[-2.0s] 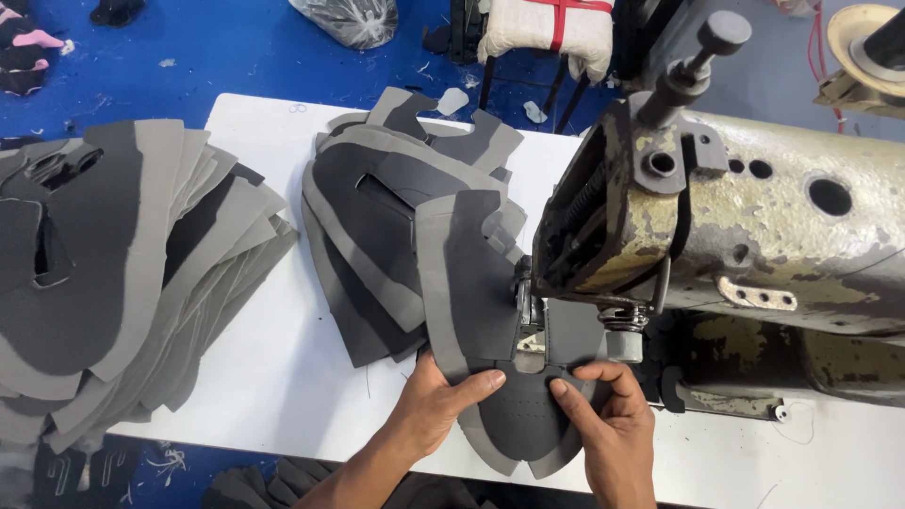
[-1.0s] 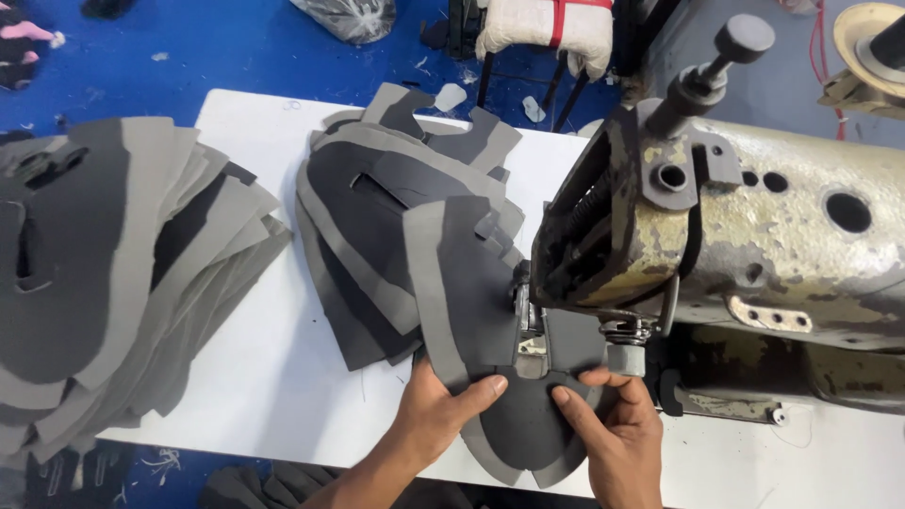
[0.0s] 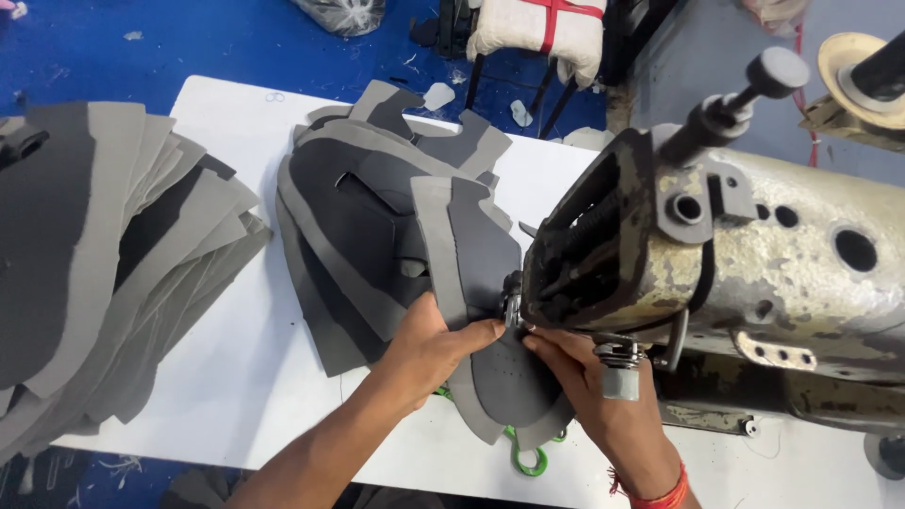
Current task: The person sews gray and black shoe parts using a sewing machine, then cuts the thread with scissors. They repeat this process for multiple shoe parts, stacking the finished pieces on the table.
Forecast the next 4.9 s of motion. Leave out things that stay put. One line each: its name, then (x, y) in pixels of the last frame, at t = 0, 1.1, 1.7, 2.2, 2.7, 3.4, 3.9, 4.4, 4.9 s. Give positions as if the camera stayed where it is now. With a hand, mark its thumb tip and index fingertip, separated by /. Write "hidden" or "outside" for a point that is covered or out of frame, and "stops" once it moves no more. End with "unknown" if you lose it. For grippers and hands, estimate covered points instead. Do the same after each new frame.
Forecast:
gray and black shoe upper: (491, 308) (494, 309) (502, 323) (500, 328) (499, 329) (495, 361) (490, 355) (495, 352) (492, 319)
left hand: (501, 326)/(499, 306) (487, 322)/(457, 254) (494, 301)/(535, 264) (409, 280)/(460, 284) (490, 360)/(490, 345) (488, 325)/(470, 302) (484, 310)/(484, 285) (487, 309)/(475, 273) (487, 339)/(491, 320)
right hand: (537, 351)/(538, 326) (519, 352)/(539, 334) (508, 357)/(522, 343) (519, 360)/(529, 339) (523, 367)/(523, 340) (519, 369)/(519, 340) (503, 385)/(516, 342) (517, 382)/(520, 335) (496, 416)/(530, 351)

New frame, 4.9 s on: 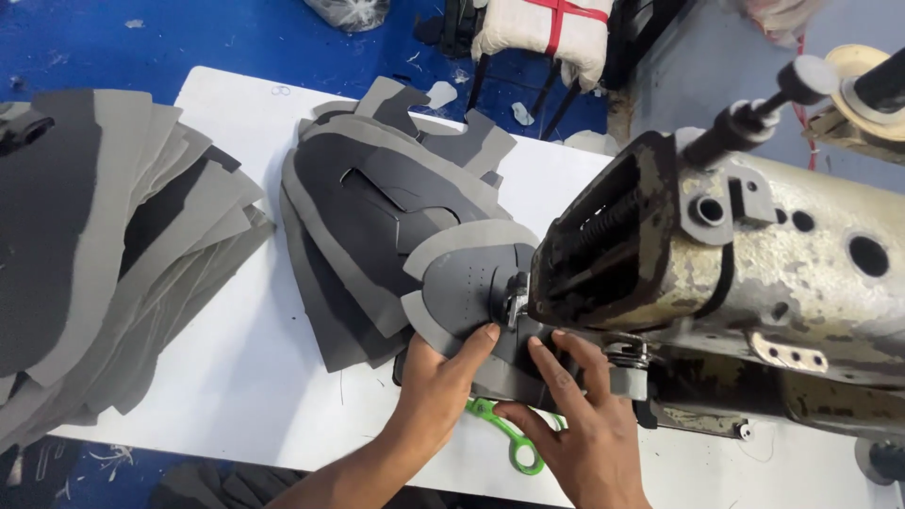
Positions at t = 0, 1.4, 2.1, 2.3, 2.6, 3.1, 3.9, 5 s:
gray and black shoe upper: (498, 311) (498, 307) (479, 333) (465, 327) (467, 327) (467, 317) (482, 304) (462, 299)
left hand: (492, 331)/(496, 313) (450, 254)/(449, 245) (494, 324)/(485, 294) (487, 333)/(478, 327) (492, 333)/(485, 327) (480, 324)/(481, 320) (496, 339)/(490, 325) (488, 324)/(482, 315)
right hand: (499, 408)/(535, 344) (524, 409)/(529, 339) (509, 392)/(549, 329) (505, 390)/(540, 336) (500, 388)/(540, 329) (488, 385)/(540, 322) (553, 332)/(554, 326) (513, 371)/(541, 324)

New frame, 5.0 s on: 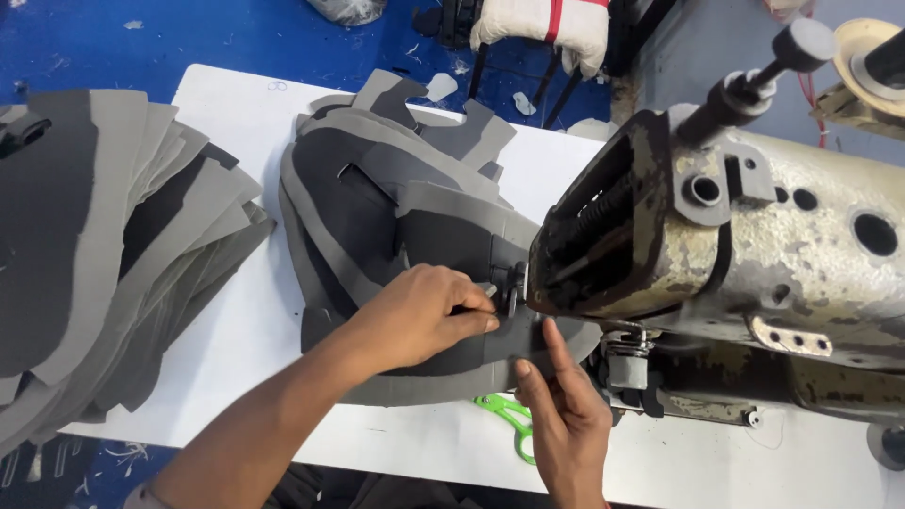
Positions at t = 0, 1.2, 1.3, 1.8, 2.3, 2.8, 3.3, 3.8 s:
gray and black shoe upper: (467, 300) (502, 323) (508, 321) (499, 313) (486, 308) (476, 339) stops
left hand: (493, 326)/(487, 316) (510, 325)/(513, 325) (511, 326)/(512, 320) (510, 323)/(507, 316) (449, 291)/(446, 262) (445, 362)/(439, 336) stops
right hand: (520, 372)/(549, 323) (557, 293)/(550, 267) (565, 308)/(558, 285) (587, 340)/(572, 304) (575, 332)/(585, 316) (567, 355)/(542, 324) stops

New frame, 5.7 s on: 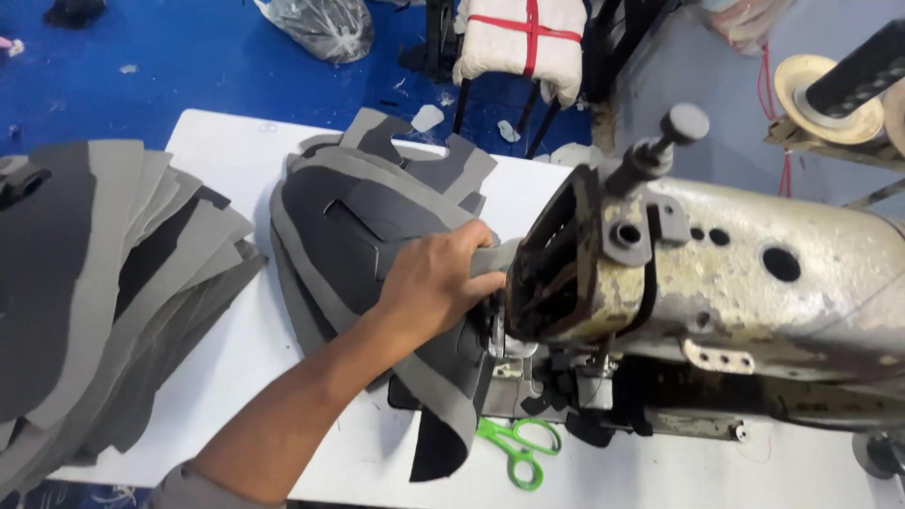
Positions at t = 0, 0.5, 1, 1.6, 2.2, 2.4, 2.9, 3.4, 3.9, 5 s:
gray and black shoe upper: (450, 353) (434, 367) (406, 368) (386, 393) (371, 395) (299, 310) (410, 393) (400, 357) (401, 346) (254, 271)
green scissors: (509, 443) (509, 443) (509, 443) (547, 480) (417, 460) (463, 464) (539, 462) stops
left hand: (503, 279)/(482, 249) (437, 292)/(418, 276) (374, 324)/(350, 294) (369, 344)/(362, 321) (355, 346)/(349, 331) (267, 312)/(271, 291) (366, 466)/(384, 434) (333, 439)/(356, 405) (335, 434)/(359, 406) (266, 363)/(288, 329)

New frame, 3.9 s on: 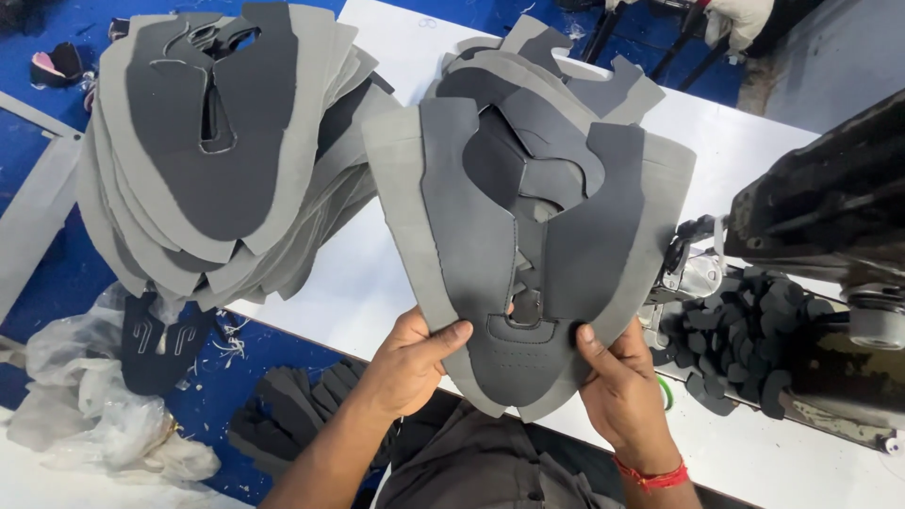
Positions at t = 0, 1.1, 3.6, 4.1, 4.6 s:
gray and black shoe upper: (526, 262) (449, 128) (542, 130) stops
gray and black shoe upper: (215, 127) (215, 127) (256, 132) (305, 177) (531, 346)
left hand: (467, 326)/(491, 305) (470, 215)/(499, 182) (228, 126)/(136, 109) (277, 224)/(244, 142) (474, 401)/(476, 411)
right hand: (587, 332)/(591, 286) (605, 365)/(599, 326) unknown

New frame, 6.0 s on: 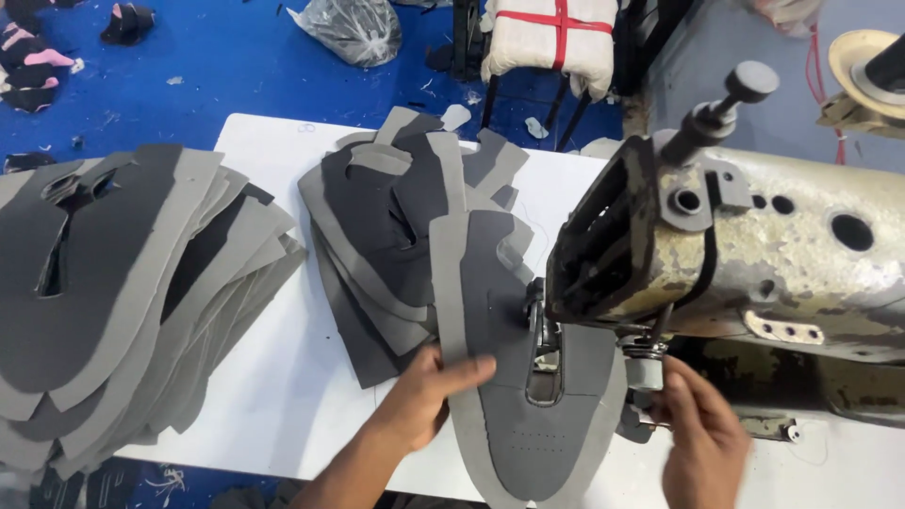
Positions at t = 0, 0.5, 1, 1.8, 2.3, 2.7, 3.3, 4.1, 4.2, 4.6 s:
gray and black shoe upper: (526, 361) (519, 349) (513, 343) (513, 343) (513, 341) (513, 342) (516, 332) (515, 298) (514, 299) (516, 307)
small black curved patch: (639, 421) (544, 406) (533, 397) (537, 395) (537, 392) (537, 393) (544, 374) (550, 328) (549, 331) (542, 332)
left hand: (492, 366)/(508, 354) (500, 378)/(510, 361) (512, 394)/(515, 359) (516, 394)/(516, 366) (513, 391)/(511, 356) (509, 392)/(504, 359) (514, 367)/(515, 341) (520, 318)/(516, 304) (519, 321)/(514, 299) (516, 324)/(483, 279)
right hand: (676, 380)/(668, 364) (572, 417)/(573, 387) (554, 402)/(565, 368) (569, 405)/(587, 387) (568, 404)/(586, 383) (569, 403)/(588, 383) (576, 386)/(599, 366) (591, 335)/(617, 322) (602, 332)/(629, 319) (560, 339)/(544, 316)

